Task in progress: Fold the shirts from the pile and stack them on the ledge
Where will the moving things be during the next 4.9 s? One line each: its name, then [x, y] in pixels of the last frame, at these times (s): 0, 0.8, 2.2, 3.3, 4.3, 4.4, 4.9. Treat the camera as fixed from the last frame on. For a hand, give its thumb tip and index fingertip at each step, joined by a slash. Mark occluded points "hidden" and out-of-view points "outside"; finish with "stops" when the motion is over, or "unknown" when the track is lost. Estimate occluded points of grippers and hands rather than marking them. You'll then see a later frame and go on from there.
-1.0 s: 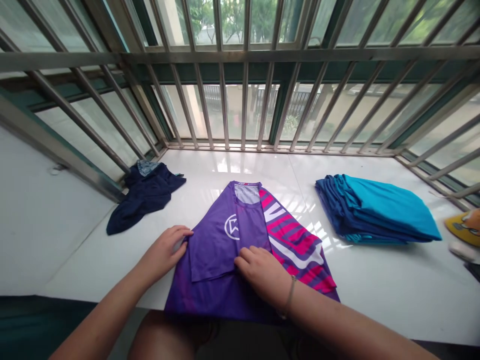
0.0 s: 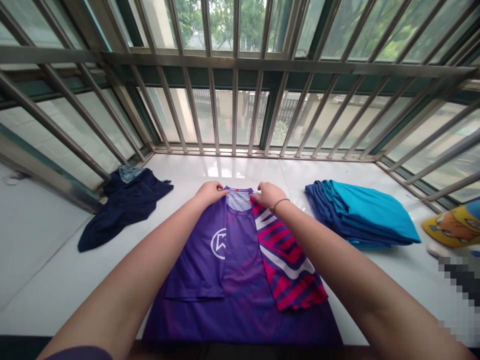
purple shirt with pink striped sleeve: [241, 268] [243, 269] [239, 282] [245, 263] [245, 286] stops
left hand: [228, 191]/[222, 192] [229, 190]/[223, 192] [196, 303]/[200, 302] [200, 194]/[200, 194] [158, 290]/[159, 279] [162, 279]/[159, 272] [171, 274]/[162, 284]
right hand: [251, 194]/[258, 191] [254, 190]/[257, 189] [282, 318]/[274, 314] [292, 195]/[290, 194] [329, 290]/[328, 282] [325, 284]/[325, 278] [325, 276]/[322, 278]

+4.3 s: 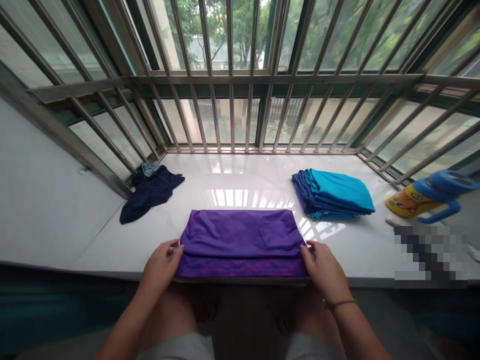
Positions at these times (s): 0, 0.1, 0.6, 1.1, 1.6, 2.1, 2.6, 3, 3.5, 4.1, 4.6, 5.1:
purple shirt with pink striped sleeve: [242, 243] [242, 243] [242, 245] [240, 246] [248, 243] [242, 239] [218, 232] [220, 247] [220, 248] [218, 247] [219, 246] [214, 247]
left hand: [181, 244]/[180, 241] [183, 238]/[180, 237] [189, 237]/[183, 244] [198, 208]/[196, 211] [200, 225]/[202, 226] [269, 291]/[262, 262] [243, 309]/[248, 282] [202, 255]/[195, 248] [189, 258]/[191, 248] [190, 232]/[191, 237] [188, 234]/[190, 236] [175, 252]/[176, 261]
right hand: [302, 244]/[304, 242] [300, 241]/[303, 239] [301, 237]/[301, 240] [282, 209]/[285, 213] [300, 239]/[311, 245] [289, 221]/[292, 227] [183, 235]/[194, 237] [208, 213]/[210, 208] [202, 206]/[204, 207] [204, 205]/[207, 206] [200, 207]/[204, 208] [199, 207]/[203, 208]

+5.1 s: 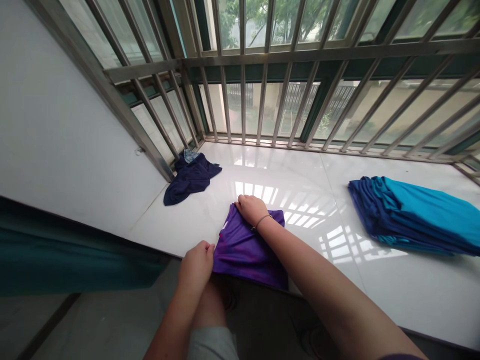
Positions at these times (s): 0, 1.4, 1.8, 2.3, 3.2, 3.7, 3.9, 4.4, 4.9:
purple shirt with pink striped sleeve: [250, 248] [250, 247] [251, 251] [248, 242] [254, 257] [253, 256] [254, 256] [259, 232] [271, 244]
left hand: [211, 244]/[212, 253] [221, 272]/[237, 264] [218, 272]/[232, 268] [214, 233]/[212, 236] [219, 270]/[217, 239] [236, 238]/[234, 218] [236, 242]/[235, 231] [241, 214]/[241, 213] [241, 269]/[259, 264]
right hand: [236, 203]/[240, 203] [277, 263]/[272, 265] [282, 273]/[273, 270] [278, 231]/[283, 232] [288, 269]/[290, 275] [266, 233]/[267, 219] [268, 233]/[267, 231] [287, 212]/[282, 206] [312, 274]/[295, 265]

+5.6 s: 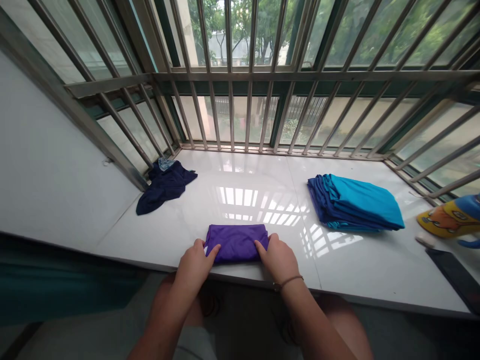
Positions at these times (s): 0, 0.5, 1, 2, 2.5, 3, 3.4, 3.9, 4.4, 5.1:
purple shirt with pink striped sleeve: [236, 243] [265, 241] [369, 195] stops
navy shirt with patterned shoulders: [166, 184] [166, 184] [166, 184] [166, 187] [189, 245] [200, 245] [222, 328] outside outside outside
left hand: [213, 245]/[204, 246] [252, 245]/[251, 245] [344, 199]/[334, 195] [162, 216]/[161, 208] [196, 256]/[203, 252] [185, 225]/[181, 223] outside/[250, 350] outside outside outside
right hand: [258, 241]/[267, 245] [289, 227]/[293, 229] [414, 191]/[430, 193] [308, 263]/[304, 255] [308, 263]/[304, 254] [311, 264]/[305, 255] outside/[239, 316] outside outside outside

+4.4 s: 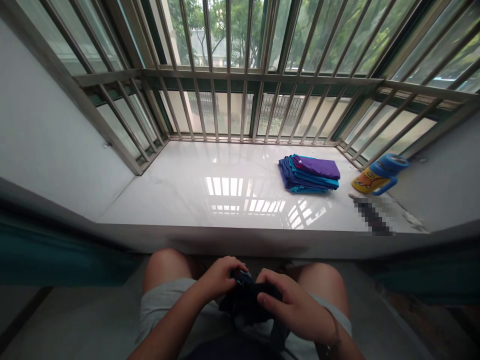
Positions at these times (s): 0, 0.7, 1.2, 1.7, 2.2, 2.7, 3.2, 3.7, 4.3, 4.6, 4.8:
navy shirt with patterned shoulders: [249, 300] [246, 262] [236, 254] [237, 208] [242, 201] [242, 202] [241, 199] [243, 198] [239, 197] [238, 189] [239, 196]
left hand: [235, 283]/[248, 273] [209, 280]/[199, 269] [175, 267]/[169, 270] [216, 177]/[212, 166] [241, 208]/[238, 199] [265, 187]/[262, 179] [257, 181]/[258, 178] [249, 182]/[250, 176] [209, 182]/[209, 184] [224, 194]/[222, 200] [225, 178]/[220, 183]
right hand: [256, 298]/[261, 300] [298, 266]/[290, 263] [298, 267]/[291, 263] [262, 175]/[262, 166] [269, 187]/[272, 183] [271, 183]/[273, 183] [261, 203]/[256, 194] [269, 229]/[262, 223] [253, 233]/[245, 231] [258, 212]/[253, 213] [262, 183]/[261, 186]

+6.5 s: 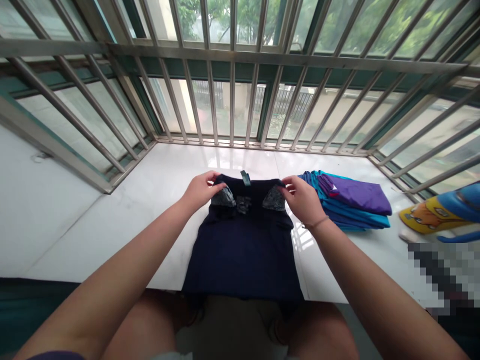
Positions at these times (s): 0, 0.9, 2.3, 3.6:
navy shirt with patterned shoulders: [245, 242] [244, 256] [248, 242] [213, 236]
left hand: [226, 187]/[224, 183] [216, 226]/[215, 218] [218, 222]/[218, 215] unknown
right hand: [280, 190]/[280, 188] [274, 228]/[275, 226] [278, 223]/[277, 218] [182, 271]/[190, 263]

